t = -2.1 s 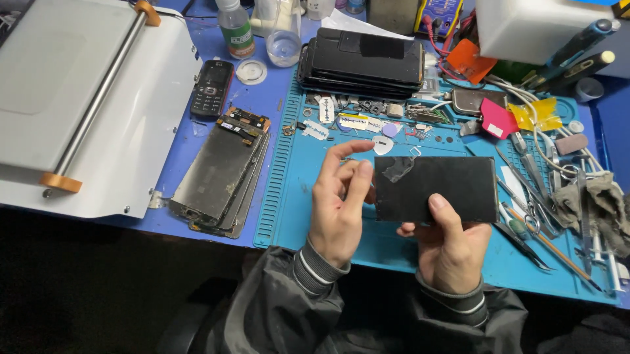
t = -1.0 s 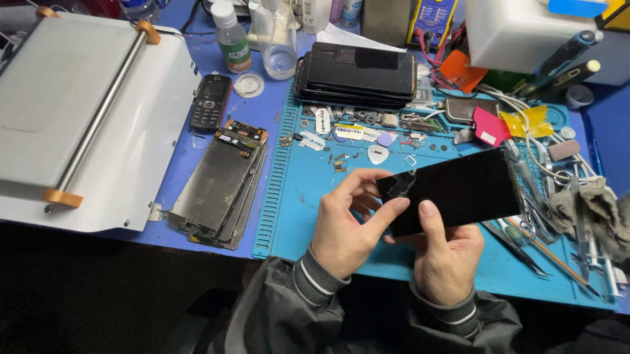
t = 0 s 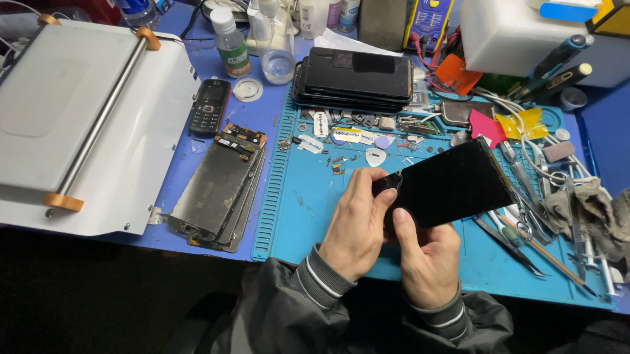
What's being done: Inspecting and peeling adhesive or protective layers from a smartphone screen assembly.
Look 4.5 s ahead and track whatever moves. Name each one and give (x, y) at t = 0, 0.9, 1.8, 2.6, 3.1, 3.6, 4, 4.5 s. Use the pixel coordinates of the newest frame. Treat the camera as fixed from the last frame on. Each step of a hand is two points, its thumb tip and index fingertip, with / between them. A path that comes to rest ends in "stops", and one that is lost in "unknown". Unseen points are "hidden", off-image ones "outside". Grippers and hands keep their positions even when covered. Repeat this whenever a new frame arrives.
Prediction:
left hand: (389, 190)/(385, 179) (412, 208)/(413, 168) (401, 196)/(407, 173) (401, 191)/(398, 179) (399, 194)/(390, 188) (404, 207)/(405, 173) (395, 194)/(397, 181) (393, 194)/(395, 192)
right hand: (402, 213)/(396, 211) (422, 213)/(427, 253) (413, 211)/(430, 258) (409, 213)/(421, 259) (405, 212)/(423, 259) (415, 210)/(433, 255) (407, 212)/(421, 256) (408, 213)/(409, 255)

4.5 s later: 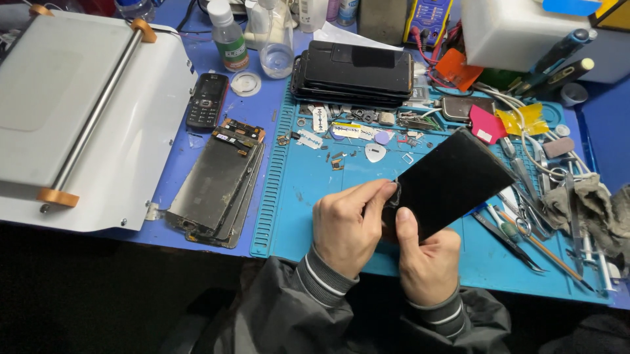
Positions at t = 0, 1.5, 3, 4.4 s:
black smartphone screen panel: (443, 186) (444, 182) (360, 190) (361, 187)
left hand: (392, 189)/(394, 188) (396, 199)/(393, 181) (394, 189)/(394, 227) (389, 197)/(378, 221)
right hand: (407, 209)/(408, 251) (416, 214)/(402, 229) (423, 199)/(402, 216) (419, 218)/(385, 236)

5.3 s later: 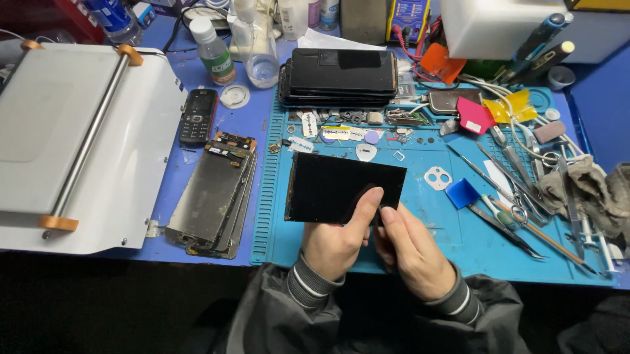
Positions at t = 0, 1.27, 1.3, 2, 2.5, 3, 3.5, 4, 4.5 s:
black smartphone screen panel: (345, 190) (349, 186) (348, 185) (348, 186) (351, 186) (354, 189) (357, 197) stops
left hand: (379, 193)/(367, 232) (369, 184)/(361, 170) (369, 185)/(359, 168) (371, 195)/(373, 204) (374, 193)/(374, 200) (377, 193)/(383, 197) (381, 205)/(383, 203) (381, 203)/(392, 199) (382, 201)/(389, 196)
right hand: (386, 212)/(386, 237) (387, 224)/(371, 237) (386, 226)/(370, 237) (388, 225)/(376, 238) (390, 226)/(367, 210) (385, 221)/(374, 212) (389, 212)/(376, 218) (396, 205)/(382, 210) (412, 203)/(411, 232)

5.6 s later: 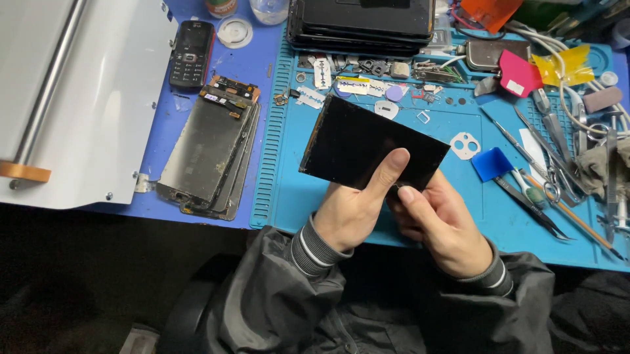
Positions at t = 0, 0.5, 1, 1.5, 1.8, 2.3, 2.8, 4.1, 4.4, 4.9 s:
black smartphone screen panel: (374, 148) (374, 150) (375, 152) (376, 155) (371, 148) (373, 153) (374, 154) (361, 150) (396, 158) (380, 159)
left hand: (400, 156)/(406, 138) (401, 155)/(410, 140) (403, 161)/(410, 137) (407, 164)/(413, 140) (396, 160)/(401, 151) (403, 161)/(404, 150) (402, 159)/(409, 152) (393, 156)/(385, 132) (413, 161)/(408, 188) (414, 157)/(395, 209)
right hand: (406, 191)/(398, 182) (405, 191)/(396, 170) (406, 187)/(397, 176) (413, 179)/(398, 180) (403, 198)/(392, 178) (405, 197)/(394, 189) (409, 191)/(397, 181) (450, 165)/(404, 165) (460, 154)/(440, 168) (437, 167)/(421, 207)

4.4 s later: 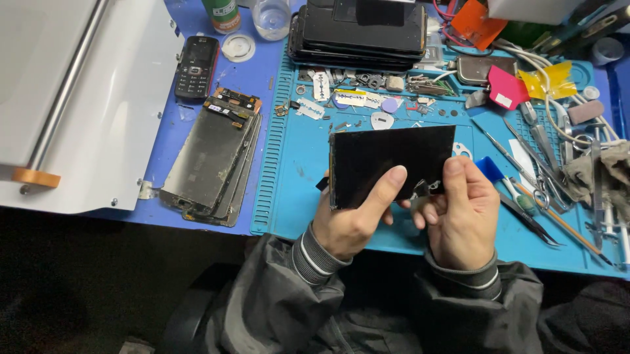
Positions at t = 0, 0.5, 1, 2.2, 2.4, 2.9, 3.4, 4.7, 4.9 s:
black smartphone screen panel: (391, 166) (376, 167) (366, 157) (373, 153) (365, 148) (368, 148) (367, 149) (397, 162) (399, 160)
left hand: (407, 169)/(403, 195) (408, 165)/(390, 215) (397, 167)/(387, 189) (399, 169)/(392, 177) (392, 159)/(390, 180) (394, 158)/(393, 183) (391, 160)/(389, 190) (408, 174)/(401, 207) (408, 174)/(399, 205)
right hand: (453, 162)/(434, 175) (431, 175)/(416, 214) (422, 188)/(409, 211) (414, 183)/(411, 220) (407, 195)/(405, 219) (405, 196)/(404, 221) (404, 195)/(400, 220) (447, 168)/(423, 192) (432, 172)/(417, 183)

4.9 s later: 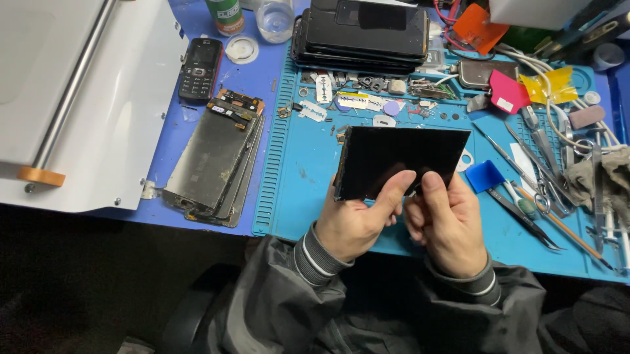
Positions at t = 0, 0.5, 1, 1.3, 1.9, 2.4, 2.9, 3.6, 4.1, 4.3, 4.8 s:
black smartphone screen panel: (401, 163) (399, 160) (402, 161) (395, 157) (384, 153) (386, 158) (390, 161) (388, 158) (390, 159) (382, 155) (384, 158)
left hand: (409, 177)/(401, 208) (409, 174)/(403, 204) (406, 176)/(400, 204) (400, 170)/(396, 206) (400, 165)/(392, 176) (404, 173)/(399, 158) (407, 181)/(404, 159) (405, 172)/(396, 157) (403, 181)/(401, 170) (399, 166)/(394, 166) (402, 168)/(397, 146)
right hand: (433, 176)/(418, 186) (437, 174)/(418, 184) (442, 177)/(413, 172) (420, 187)/(411, 181) (408, 198)/(395, 189) (414, 189)/(402, 184) (417, 186)/(405, 190) (411, 197)/(401, 181) (414, 188)/(400, 184) (402, 200)/(395, 167) (401, 199)/(394, 173)

